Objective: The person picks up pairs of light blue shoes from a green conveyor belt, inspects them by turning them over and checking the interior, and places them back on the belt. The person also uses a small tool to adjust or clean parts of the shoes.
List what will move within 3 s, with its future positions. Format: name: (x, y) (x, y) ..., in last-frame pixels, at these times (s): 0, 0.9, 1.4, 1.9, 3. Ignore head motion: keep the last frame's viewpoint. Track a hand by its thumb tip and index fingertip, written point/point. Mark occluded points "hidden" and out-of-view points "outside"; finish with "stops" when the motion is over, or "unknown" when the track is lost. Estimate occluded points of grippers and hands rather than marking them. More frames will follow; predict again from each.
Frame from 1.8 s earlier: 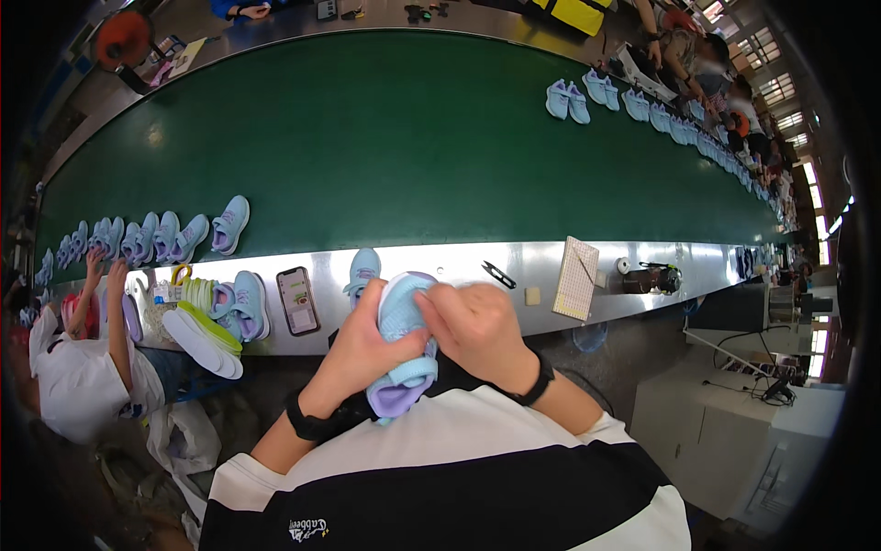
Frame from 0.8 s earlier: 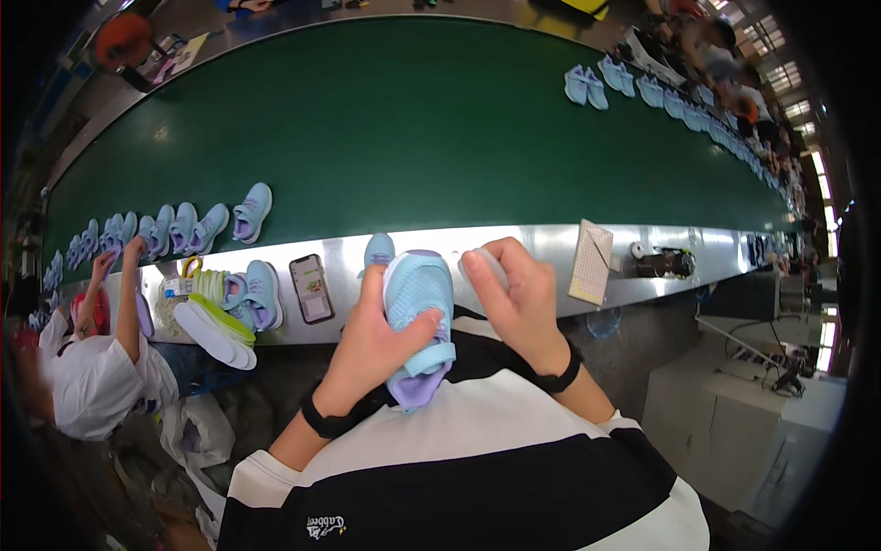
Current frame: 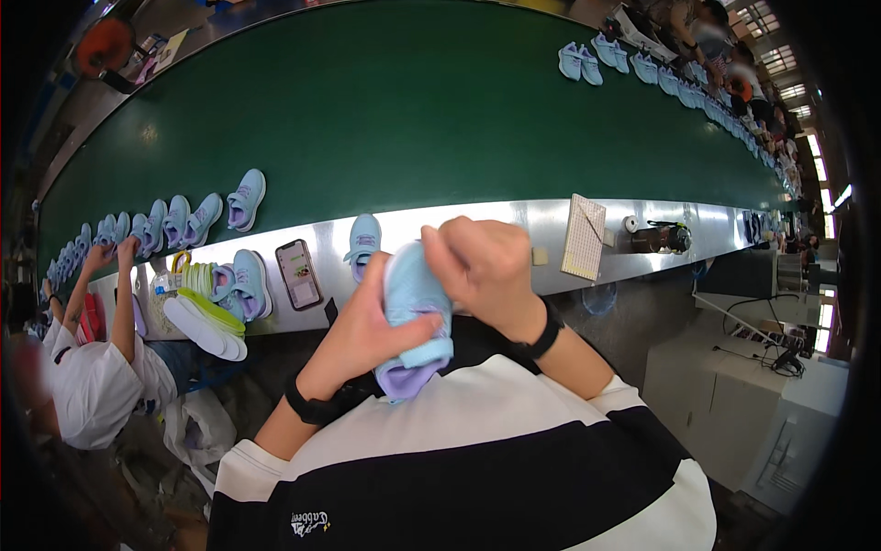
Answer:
light blue shoe: (414, 320) (405, 309) (408, 303) (414, 308) (402, 308)
left hand: (438, 322)/(413, 275) (427, 307)/(402, 271) (434, 298)/(404, 264) (440, 311)/(413, 266) (414, 305)/(399, 253)
right hand: (431, 242)/(458, 260) (424, 255)/(455, 278) (413, 228)/(444, 249) (435, 255)/(459, 270) (465, 141)/(480, 163)

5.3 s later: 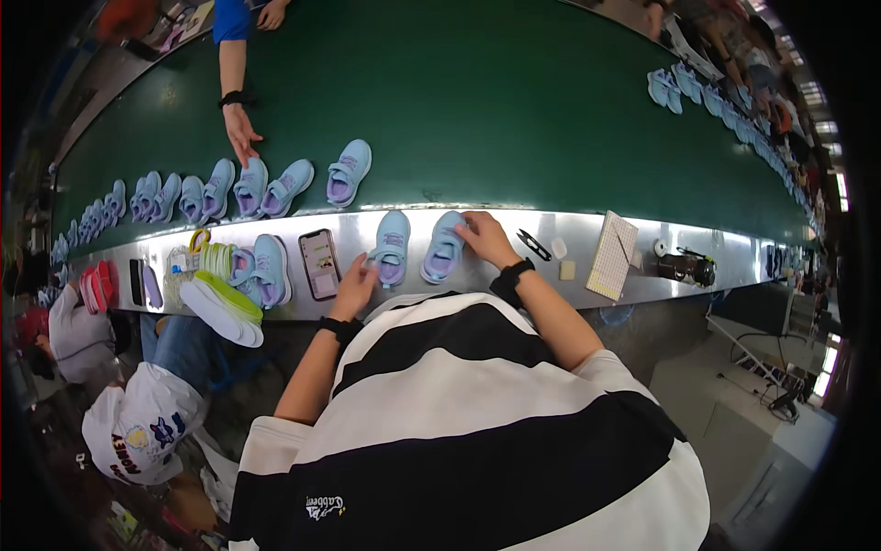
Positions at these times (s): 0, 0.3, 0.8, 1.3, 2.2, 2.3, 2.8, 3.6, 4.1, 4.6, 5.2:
light blue shoe: (443, 248) (448, 246) (546, 92) (599, 59) stops
light blue shoe: (391, 248) (421, 238) (527, 102) (567, 43) stops
light blue shoe: (348, 172) (348, 172) (348, 172) (368, 173) (456, 217) (457, 209) (461, 165) (452, 169) (464, 189) (447, 228) (472, 168)
light blue shoe: (286, 187) (286, 187) (299, 189) (332, 176) (403, 217) (404, 208) (393, 163) (383, 172) (370, 191) (413, 225) (469, 199)
left hand: (376, 270)/(364, 256) (405, 255)/(398, 235) (291, 219)/(281, 204) (361, 221)/(359, 197) (392, 238)/(390, 216) (389, 228)/(389, 206) (390, 214)/(383, 165) (372, 193)/(369, 166) (344, 210)/(367, 181) (411, 245)/(401, 216) (369, 240)/(370, 230)
right hand: (455, 228)/(462, 218) (434, 263)/(422, 258) (545, 86)/(555, 83) (508, 168)/(508, 165) (469, 236)/(466, 215) (473, 228)/(467, 207) (483, 211)/(493, 159) (488, 191)/(483, 162) (500, 202)/(478, 181) (449, 245)/(464, 214) (472, 168)/(475, 161)

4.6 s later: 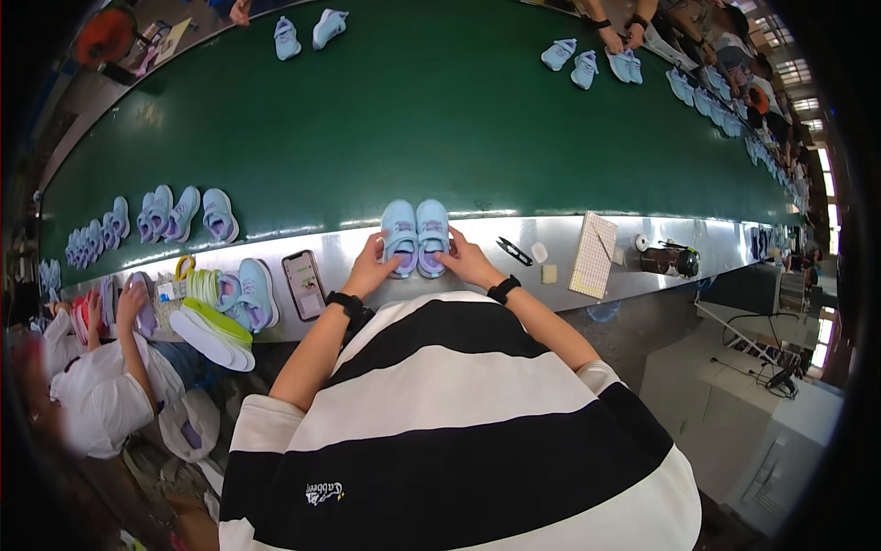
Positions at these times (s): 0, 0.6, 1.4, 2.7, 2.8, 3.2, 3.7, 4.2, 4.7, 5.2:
light blue shoe: (432, 237) (453, 175) (559, 50) stops
light blue shoe: (399, 237) (450, 202) (541, 50) stops
light blue shoe: (220, 216) (220, 216) (234, 203) (437, 240) (438, 240) (458, 202) (481, 163) (465, 201) (445, 246) (447, 196)
light blue shoe: (183, 214) (183, 214) (183, 214) (403, 242) (403, 242) (407, 206) (404, 163) (411, 209) (414, 249) (430, 221)
left hand: (400, 259)/(388, 231) (358, 256)/(359, 246) (267, 226)/(252, 219) (399, 269)/(386, 250) (394, 263)/(380, 241) (384, 232)/(388, 213) (386, 229)/(379, 183) (395, 205)/(377, 194) (409, 257)/(407, 251) (370, 271)/(372, 267)
right hand: (436, 256)/(449, 225) (455, 180)/(457, 174) (496, 223)/(494, 221) (438, 265)/(453, 235) (438, 259)/(452, 231) (460, 227)/(449, 208) (472, 222)/(498, 166) (461, 187)/(470, 178) (445, 262)/(459, 242) (440, 227)/(439, 222)

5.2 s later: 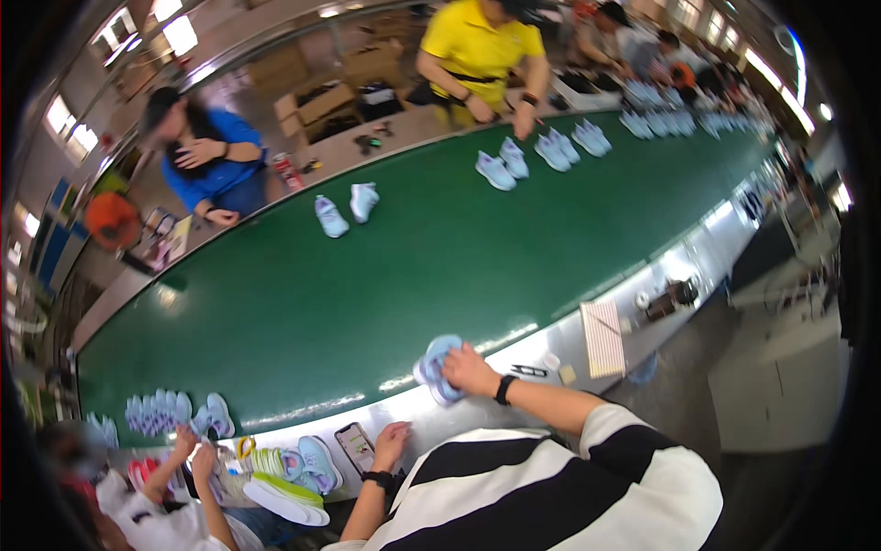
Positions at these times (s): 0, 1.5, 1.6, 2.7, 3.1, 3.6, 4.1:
light blue shoe: (445, 354) (425, 202) (425, 202) (425, 202) (425, 202) (425, 202) hidden
light blue shoe: (438, 379) (381, 207) stops
left hand: (405, 429)/(407, 425) (431, 470)/(436, 466) (431, 470)/(436, 466) (426, 494)/(431, 484) (430, 487)/(435, 480) (443, 487)/(445, 479) (427, 495)/(430, 485)
right hand: (451, 378)/(450, 374) (497, 435)/(493, 435) (498, 436)/(494, 436) (526, 452)/(514, 445) (520, 448)/(515, 445) (543, 428)/(535, 425) (525, 424)/(522, 422)

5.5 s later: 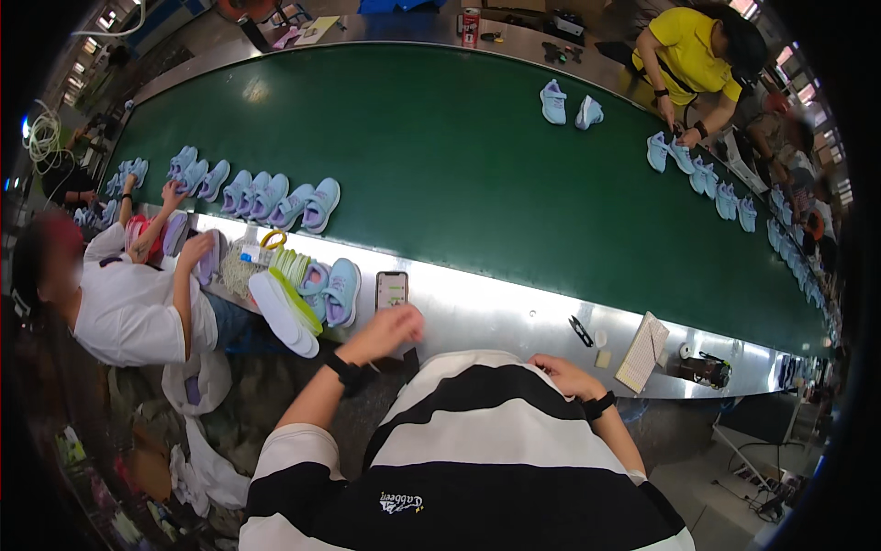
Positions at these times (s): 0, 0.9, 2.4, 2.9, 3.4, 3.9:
light blue shoe: (321, 205) (353, 205) (624, 286) (586, 289) (530, 311) (539, 295)
light blue shoe: (290, 207) (330, 201) (580, 271) (565, 288) (508, 307) (509, 294)
left hand: (418, 321)/(421, 326) (342, 223)/(317, 210) (491, 291)/(482, 242) (516, 253)/(494, 227) (470, 316)/(480, 307) (466, 310)/(473, 304)
right hand: (531, 380)/(526, 372) (530, 340)/(534, 343) (565, 314)/(594, 267) (566, 270)/(572, 245) (519, 325)/(530, 300) (510, 337)/(496, 328)

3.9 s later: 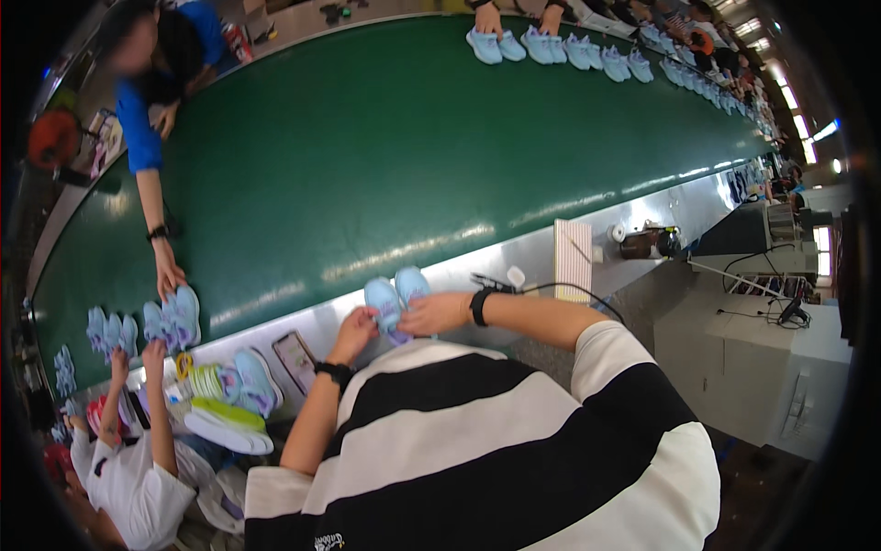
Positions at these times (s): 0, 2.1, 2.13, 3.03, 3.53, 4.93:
light blue shoe: hidden (168, 342) (168, 342) (159, 331) (151, 314) (426, 313)
light blue shoe: hidden (144, 338) (144, 338) (144, 338) (142, 330) (373, 309)
left hand: (373, 322)/(376, 312) (387, 394)/(394, 387) (387, 395)/(394, 387) (208, 316)/(191, 314) (187, 319)/(177, 322) (354, 318)/(347, 293)
right hand: (425, 328)/(406, 328) (456, 358)/(456, 360) (454, 359)/(455, 360) (457, 343)/(453, 332) (461, 335)/(460, 330) (430, 307)/(418, 284)

